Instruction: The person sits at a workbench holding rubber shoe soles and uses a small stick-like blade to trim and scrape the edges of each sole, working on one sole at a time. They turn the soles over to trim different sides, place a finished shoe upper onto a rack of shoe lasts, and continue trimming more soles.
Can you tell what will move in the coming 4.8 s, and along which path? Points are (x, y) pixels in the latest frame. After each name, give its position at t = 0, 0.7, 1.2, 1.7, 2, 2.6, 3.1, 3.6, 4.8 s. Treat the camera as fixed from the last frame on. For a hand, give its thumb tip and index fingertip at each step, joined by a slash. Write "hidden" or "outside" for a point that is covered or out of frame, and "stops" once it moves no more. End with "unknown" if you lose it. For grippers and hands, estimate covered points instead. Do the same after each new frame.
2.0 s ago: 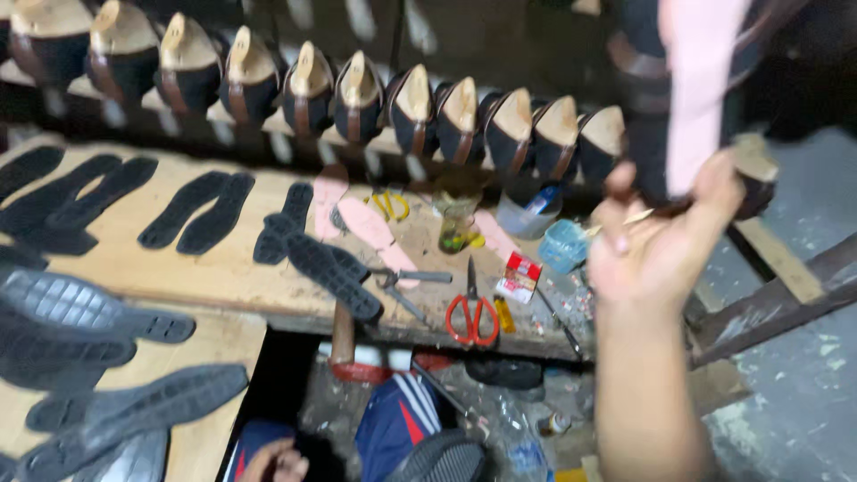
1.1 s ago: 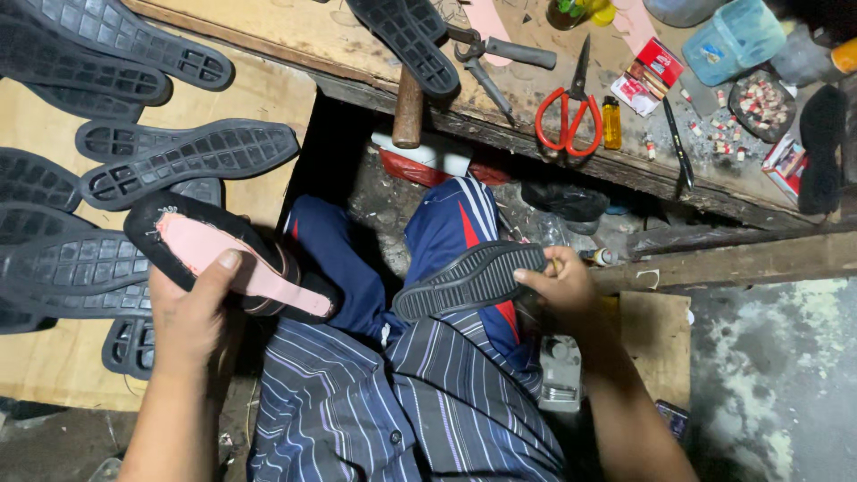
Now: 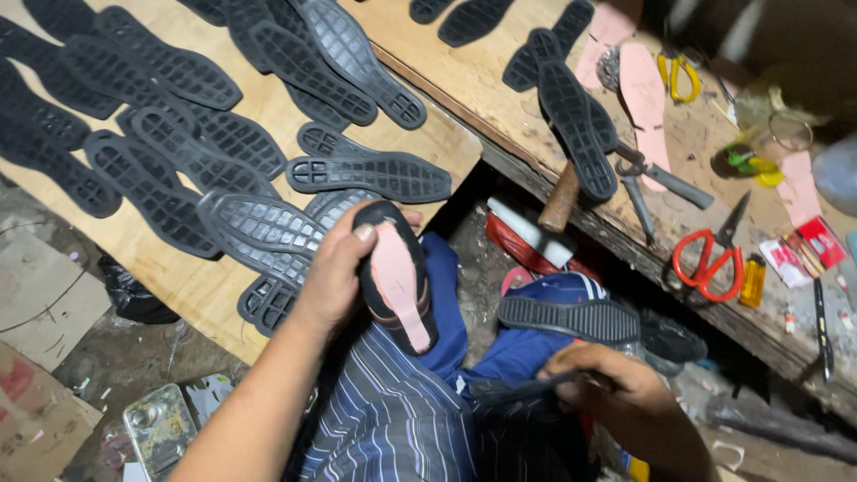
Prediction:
black shoe upper on a last with pink insole: (395, 278) hidden hidden (364, 281) (371, 243) (378, 254) (407, 240) (413, 223) (427, 285)
black ribbed rubber sole: (529, 392) (400, 294) (399, 294) (373, 250) (386, 219) (399, 226) (399, 237) (394, 238) (463, 280)
left hand: (370, 227)/(398, 212) (406, 278)/(404, 226) (406, 271)/(405, 235) (281, 180)/(309, 186) (386, 229)/(368, 197) (426, 245)/(389, 225) (412, 248)/(403, 220) (415, 263)/(404, 219) (470, 348)/(464, 269)
right hand: (571, 391)/(562, 375) (421, 266)/(418, 242) (417, 264)/(412, 240) (436, 332)/(446, 264) (446, 322)/(469, 258) (463, 321)/(473, 267) (442, 340)/(475, 273) (438, 357)/(471, 287) (490, 300)/(503, 251)

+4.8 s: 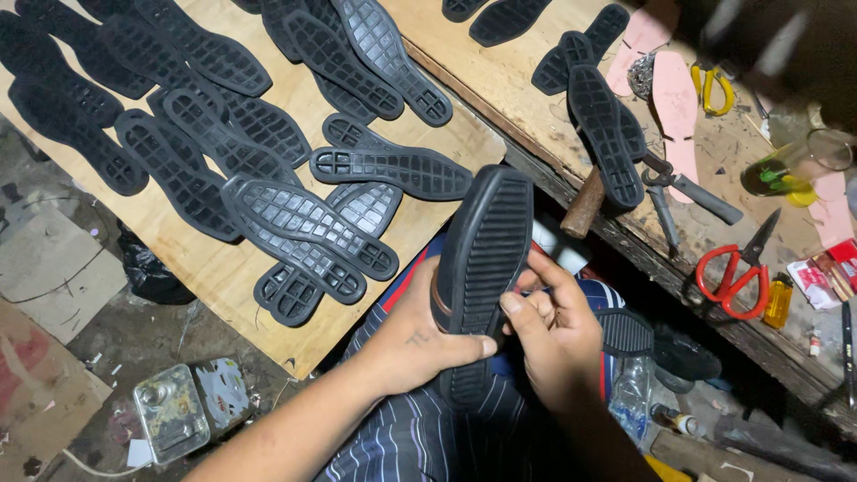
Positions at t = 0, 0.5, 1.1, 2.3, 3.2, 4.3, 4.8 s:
black shoe upper on a last with pink insole: (449, 284) (488, 313) (443, 261) (450, 251) (402, 259) (395, 253) (389, 252)
black ribbed rubber sole: (485, 281) (458, 297) (400, 263) (409, 249) (417, 240) (412, 233) (405, 226)
thin yellow stick tool: hidden hidden (504, 359) (515, 352) (535, 323) (495, 330) (486, 328)
left hand: (492, 350)/(488, 270) (458, 369)/(488, 297) (457, 328)/(456, 268) (457, 309)/(449, 272) (444, 257)/(443, 247) (445, 257)/(439, 238) (440, 253)/(422, 236)
right hand: (511, 303)/(526, 255) (493, 330)/(513, 276) (503, 377)/(506, 352) (498, 352)/(501, 339) (516, 323)/(517, 321) (481, 336)/(484, 329) (473, 333)/(476, 326)

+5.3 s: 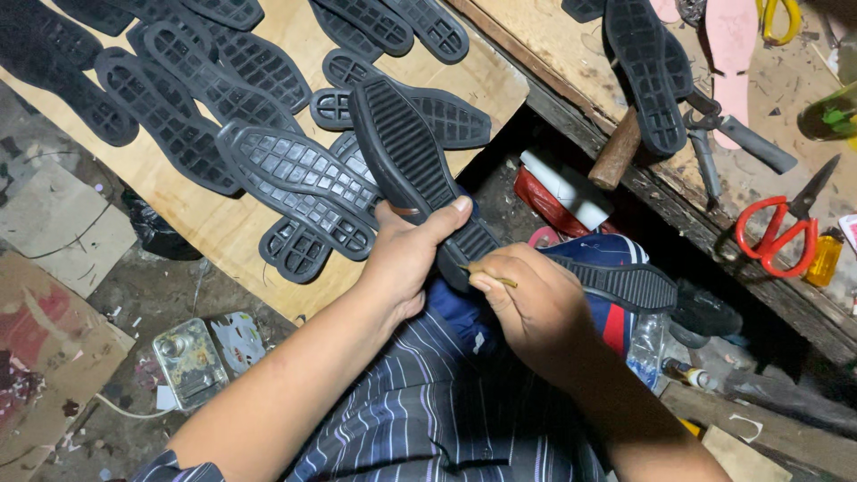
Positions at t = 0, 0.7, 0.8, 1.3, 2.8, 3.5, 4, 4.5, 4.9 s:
black shoe upper on a last with pink insole: (395, 198) (421, 215) (426, 219) (424, 228) hidden (451, 227) (443, 220) (426, 209) (435, 221)
black ribbed rubber sole: (420, 177) (451, 201) (455, 204) (456, 213) (430, 260) (462, 266) (448, 269) (430, 265) (416, 260)
thin yellow stick tool: (490, 276) (499, 265) (491, 268) hidden hidden (515, 270) (508, 252) (498, 256) (461, 251)
left hand: (462, 203)/(427, 194) (480, 243)/(440, 217) (480, 250)/(439, 214) (468, 272)/(440, 200) (453, 248)/(448, 213) (479, 268)/(470, 229) (468, 265)/(460, 225) (445, 253)/(438, 217) (423, 245)/(415, 208)
right hand: (476, 281)/(477, 270) (496, 272)/(491, 257) (486, 273)/(480, 257) (523, 252)/(515, 229) (491, 277)/(495, 230) (519, 282)/(517, 262) (521, 281)/(525, 263) (503, 299)/(505, 271) (474, 306)/(473, 273)

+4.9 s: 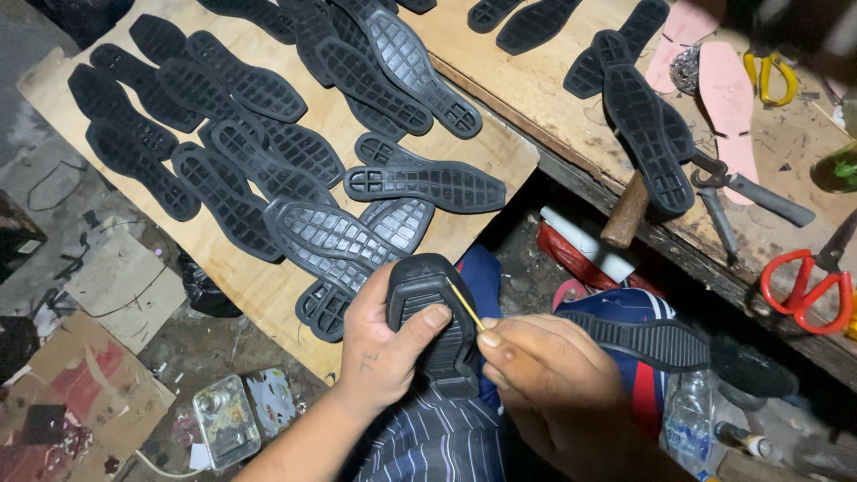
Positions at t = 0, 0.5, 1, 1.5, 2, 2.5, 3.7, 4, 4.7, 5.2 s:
black shoe upper on a last with pink insole: (453, 288) (450, 295) (455, 298) (457, 293) (460, 297) (460, 316) (497, 291) (500, 295) (496, 297) (516, 310)
black ribbed rubber sole: (437, 325) (420, 313) (412, 307) (407, 295) (409, 296) (427, 301) (516, 313) (517, 315) (516, 317) (530, 332)
thin yellow stick tool: (475, 319) (474, 338) (465, 331) (468, 354) (470, 360) (526, 323) (521, 319) (531, 316) (539, 312) (583, 320)
left hand: (442, 312)/(435, 276) (415, 290)/(415, 264) (391, 270)/(400, 250) (368, 241)/(384, 231) (373, 242)/(387, 229) (430, 254)/(432, 238) (532, 311)/(523, 285) (533, 315)/(525, 286) (531, 317)/(522, 287) (537, 363)/(514, 281)
right hand: (491, 370)/(486, 340) (483, 395)/(477, 363) (477, 400)/(473, 360) (473, 414)/(469, 374) (478, 415)/(468, 375) (550, 371)/(550, 346) (540, 347)/(541, 330) (551, 341)/(555, 328) (559, 345)/(561, 329) (544, 335)/(549, 297)

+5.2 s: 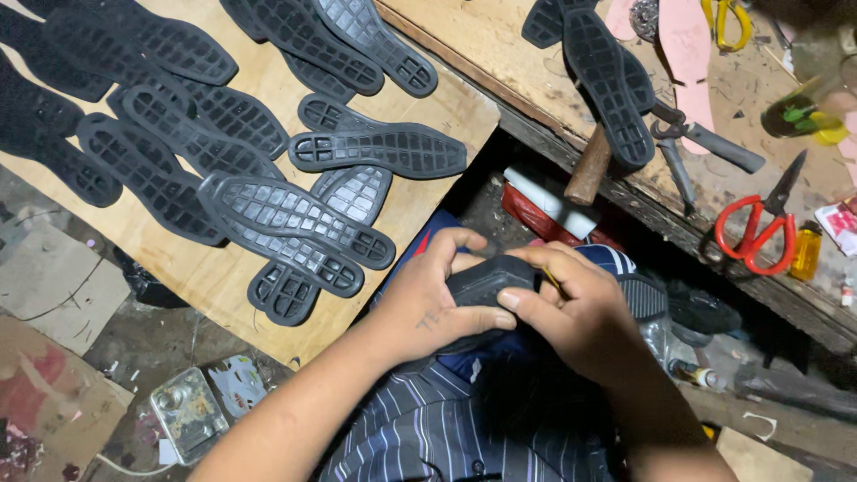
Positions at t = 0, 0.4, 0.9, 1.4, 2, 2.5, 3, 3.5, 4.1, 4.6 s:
black shoe upper on a last with pink insole: (482, 273) (493, 306) (498, 315) (499, 324) (508, 341) (511, 316) (503, 316) (504, 315) (525, 320) (525, 324)
black ribbed rubber sole: (498, 295) (500, 277) (498, 287) (501, 296) (518, 313) (515, 342) (501, 343) (496, 341) (519, 343) (517, 349)
thin yellow stick tool: (550, 277) hidden hidden hidden (596, 327) (591, 346) (535, 340) (507, 332) hidden hidden
left hand: (506, 325)/(479, 243) (455, 329)/(449, 262) (441, 310)/(440, 275) (441, 327)/(448, 289) (474, 318)/(474, 277) (504, 349)/(471, 285) (504, 348)/(468, 291) (504, 348)/(472, 294) (506, 348)/(495, 308) (540, 370)/(511, 309)
right hand: (512, 296)/(515, 257) (571, 262)/(566, 277) (581, 286)/(570, 295) (579, 299)/(570, 299) (577, 322)/(574, 304) (573, 353)/(583, 325) (562, 361)/(555, 345) (524, 349)/(519, 335) (572, 359)/(581, 353) (552, 367)/(582, 354)

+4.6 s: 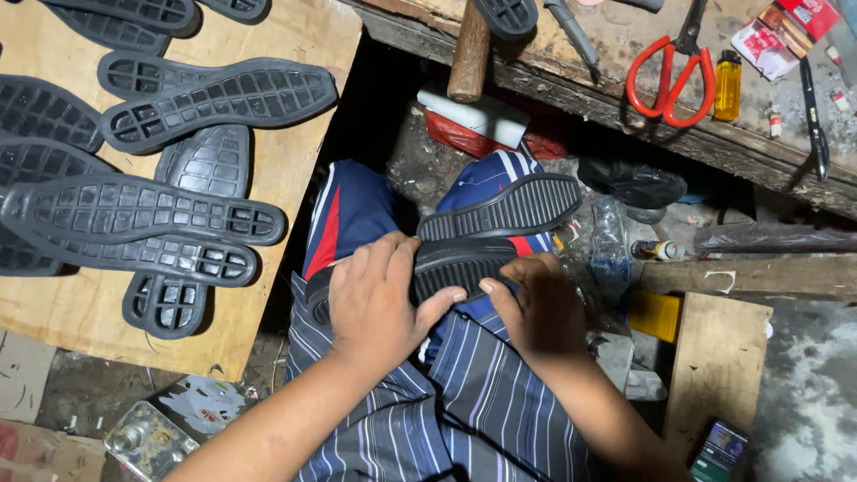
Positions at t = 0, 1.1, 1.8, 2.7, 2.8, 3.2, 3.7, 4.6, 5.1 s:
black shoe upper on a last with pink insole: (442, 249) (437, 249) (436, 248) (442, 247) (440, 247) (437, 247) (430, 246) (410, 252) (422, 272)
black ribbed rubber sole: (439, 278) (434, 278) (433, 278) (440, 276) (438, 276) (435, 277) (431, 276) (420, 283) (481, 322)
thin yellow stick tool: hidden (485, 272) (460, 261) (503, 257) (504, 257) (480, 259) (506, 258) hidden hidden
left hand: (462, 294)/(414, 238) (461, 288)/(412, 240) (459, 287)/(413, 241) (462, 285)/(416, 242) (461, 285)/(415, 242) (460, 285)/(414, 242) (453, 290)/(410, 237) (377, 335)/(338, 272) (405, 304)/(422, 240)
right hand: (486, 285)/(515, 262) (510, 287)/(500, 268) (481, 280)/(471, 267) (527, 276)/(521, 263) (526, 273)/(521, 262) (502, 273)/(493, 265) (492, 267)/(496, 236) (498, 274)/(507, 249) (566, 319)/(562, 304)

